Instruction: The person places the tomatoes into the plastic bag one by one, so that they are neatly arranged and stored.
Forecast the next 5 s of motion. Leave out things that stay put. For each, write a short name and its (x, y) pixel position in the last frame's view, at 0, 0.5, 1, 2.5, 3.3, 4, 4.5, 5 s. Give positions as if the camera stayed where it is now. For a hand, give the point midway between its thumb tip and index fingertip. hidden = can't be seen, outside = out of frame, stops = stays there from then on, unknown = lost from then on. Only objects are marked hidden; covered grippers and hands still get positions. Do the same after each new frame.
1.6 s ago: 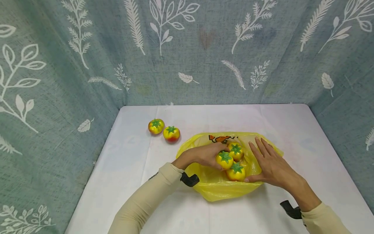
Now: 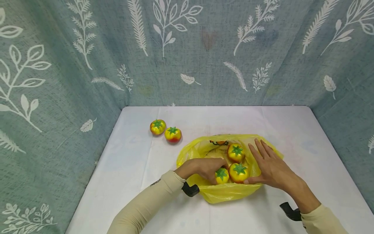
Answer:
yellow-red tomato: (173, 135) (173, 135) hidden (173, 134) (176, 134) (177, 130) (179, 124) (183, 117)
left hand: (215, 176) (219, 167) (196, 128) (165, 132) (169, 132) (170, 128) (172, 122) (176, 115)

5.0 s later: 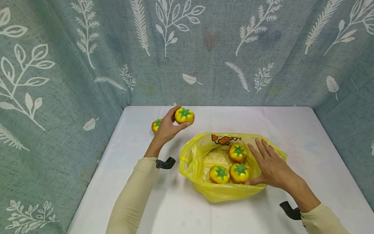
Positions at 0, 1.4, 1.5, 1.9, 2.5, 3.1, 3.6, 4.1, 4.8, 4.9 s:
yellow-red tomato: (185, 116) (223, 121) (226, 123) (233, 133) (237, 150) (228, 149) (224, 151) (224, 153) stops
left hand: (178, 114) (217, 118) (220, 121) (227, 131) (233, 149) (223, 148) (220, 151) (217, 158) (219, 154) (219, 154)

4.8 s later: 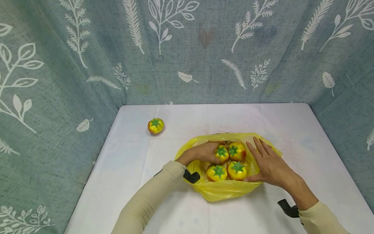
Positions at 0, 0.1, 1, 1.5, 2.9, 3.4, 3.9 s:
left hand: (216, 153) (216, 153) (219, 147) (189, 122) (141, 123) (148, 123) (151, 125)

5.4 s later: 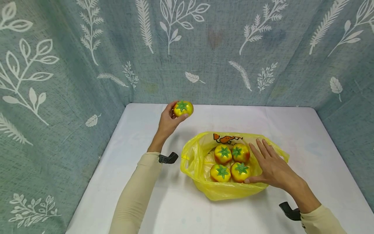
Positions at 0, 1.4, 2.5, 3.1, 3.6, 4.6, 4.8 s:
yellow-red tomato: (183, 109) (234, 131) (224, 150) (211, 155) (208, 158) stops
left hand: (176, 107) (228, 129) (219, 147) (206, 153) (203, 157) stops

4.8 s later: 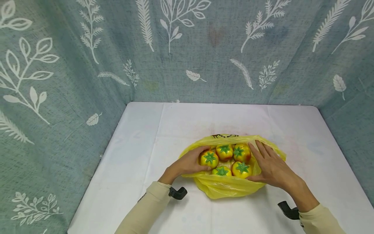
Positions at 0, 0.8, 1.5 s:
right hand: (241, 160) (238, 160) (235, 152)

